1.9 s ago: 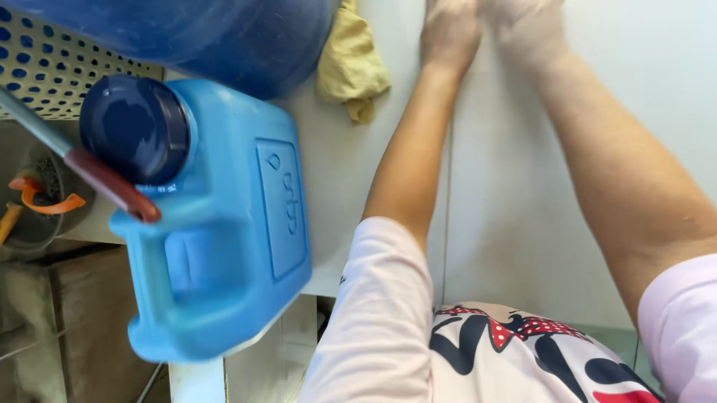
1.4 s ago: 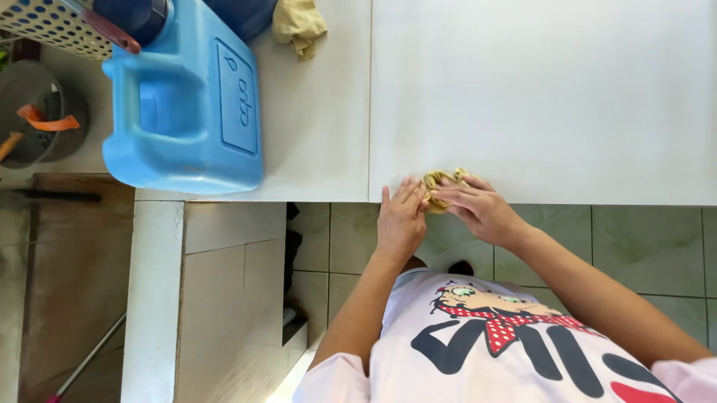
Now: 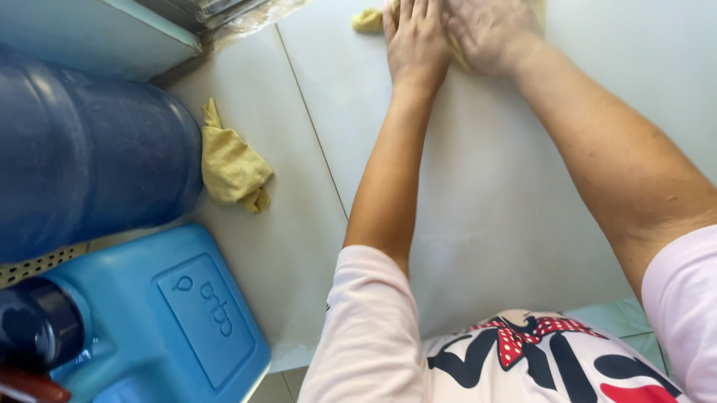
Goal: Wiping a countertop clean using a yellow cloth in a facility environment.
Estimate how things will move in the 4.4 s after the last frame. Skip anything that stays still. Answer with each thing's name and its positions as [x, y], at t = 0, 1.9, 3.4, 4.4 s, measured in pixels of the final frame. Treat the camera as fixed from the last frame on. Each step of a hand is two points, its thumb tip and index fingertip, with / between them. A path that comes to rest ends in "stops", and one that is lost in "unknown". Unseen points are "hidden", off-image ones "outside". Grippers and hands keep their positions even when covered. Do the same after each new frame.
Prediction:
yellow cloth: [450, 25] [415, 0] [544, 101] outside
left hand: [441, 23]/[433, 1] [499, 1]/[476, 7] [581, 92]/[519, 60] outside

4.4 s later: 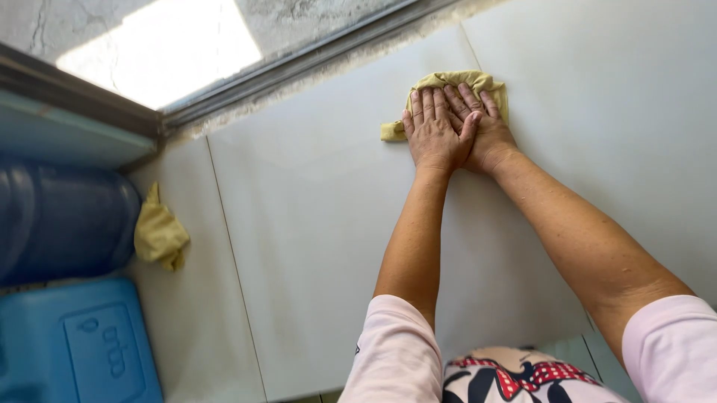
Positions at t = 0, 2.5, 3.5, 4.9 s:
yellow cloth: [450, 103] [446, 114] [600, 326] [422, 91]
left hand: [477, 112]/[432, 87] [470, 114]/[473, 103] [585, 281]/[561, 283] [478, 95]/[472, 83]
right hand: [441, 141]/[438, 97] [484, 111]/[486, 111] [598, 290]/[601, 280] unknown

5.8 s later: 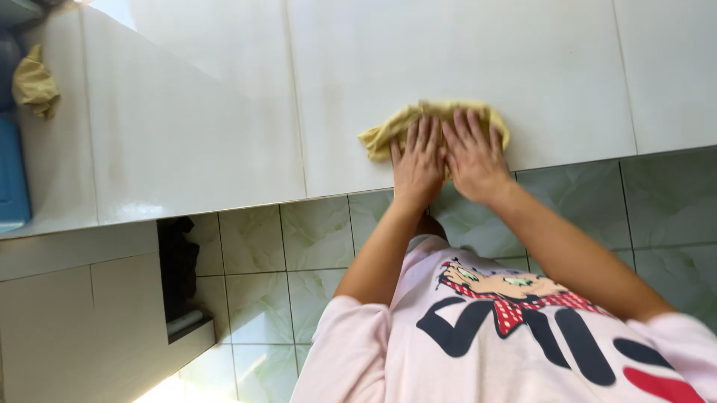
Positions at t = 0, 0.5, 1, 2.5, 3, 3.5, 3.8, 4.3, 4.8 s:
yellow cloth: [437, 127] [401, 24] [373, 9] [468, 143] [427, 59] [425, 61] [433, 102] [645, 212] [596, 113]
left hand: [441, 151]/[433, 124] [409, 35]/[400, 9] [413, 5]/outside [486, 150]/[482, 113] [438, 35]/[437, 31] [435, 57]/[444, 36] [436, 117]/[442, 92] [620, 213]/[649, 183] [568, 151]/[570, 119]
right hand: [447, 159]/[445, 129] [411, 38]/[411, 12] unknown

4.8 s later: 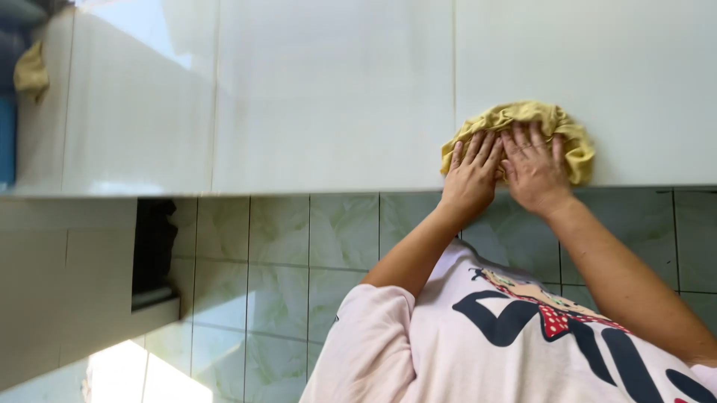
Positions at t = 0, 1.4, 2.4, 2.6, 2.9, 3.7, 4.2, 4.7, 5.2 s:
yellow cloth: [520, 134] [514, 205] outside outside [582, 80] [636, 105] outside outside outside
left hand: [494, 169]/[497, 138] [512, 246]/[503, 219] [543, 4]/outside [547, 11]/outside [581, 118]/[577, 92] [630, 140]/[633, 103] outside [660, 41]/[670, 5] outside
right hand: [505, 158]/[504, 128] [520, 250]/[513, 218] [545, 8]/outside [548, 8]/outside [581, 124]/[583, 88] [639, 140]/[648, 97] outside [667, 40]/outside outside

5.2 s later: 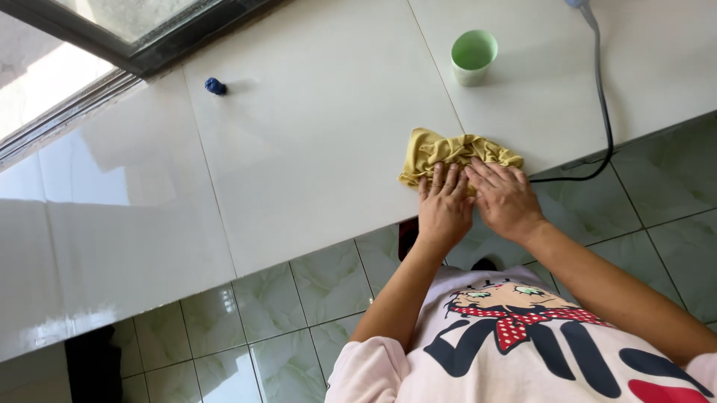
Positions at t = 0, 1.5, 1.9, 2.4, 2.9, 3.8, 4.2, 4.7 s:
yellow cloth: [457, 157] [478, 97] [470, 66] [493, 121] [538, 174] [535, 212] [535, 212] hidden
green plastic cup: [473, 56] [473, 56] [473, 56] [473, 56] [493, 151] [481, 206] [434, 319] outside
left hand: [466, 193]/[461, 169] [516, 121]/[478, 95] [495, 84]/[459, 70] [531, 163]/[507, 139] [553, 220]/[545, 215] [504, 249]/[493, 238] [450, 275]/[412, 262] [356, 340]/[318, 348]
right hand: [476, 193]/[468, 167] [494, 102]/[477, 90] [468, 75]/[452, 65] [508, 138]/[503, 121] [464, 165]/[456, 113] [457, 197]/[461, 150] [434, 269]/[432, 231] [333, 344]/[313, 315]

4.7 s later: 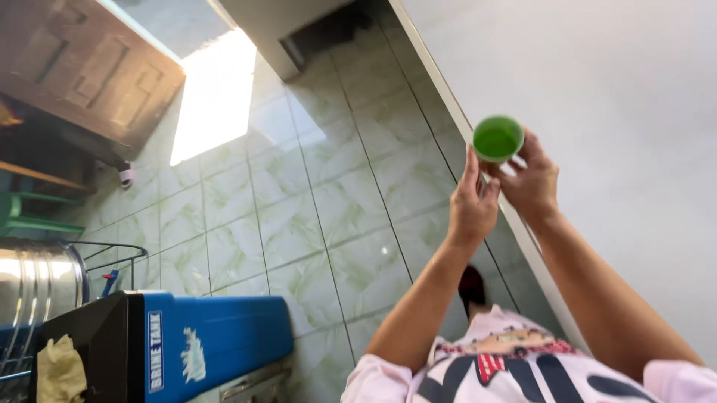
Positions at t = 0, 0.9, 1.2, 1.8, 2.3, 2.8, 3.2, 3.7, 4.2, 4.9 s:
green plastic cup: [497, 140] [363, 82] [360, 85] [352, 43] [325, 42] outside outside [681, 206] outside outside
left hand: [498, 178]/[471, 141] [335, 97]/[314, 75] [327, 93]/[311, 70] [317, 43]/[315, 32] [297, 26]/[309, 17] outside outside [621, 202]/[705, 153] outside outside
right hand: [485, 155]/[509, 121] [321, 88]/[335, 58] [318, 84]/[331, 55] [304, 37]/[316, 5] [289, 13]/outside outside outside [633, 197]/[715, 232] outside outside

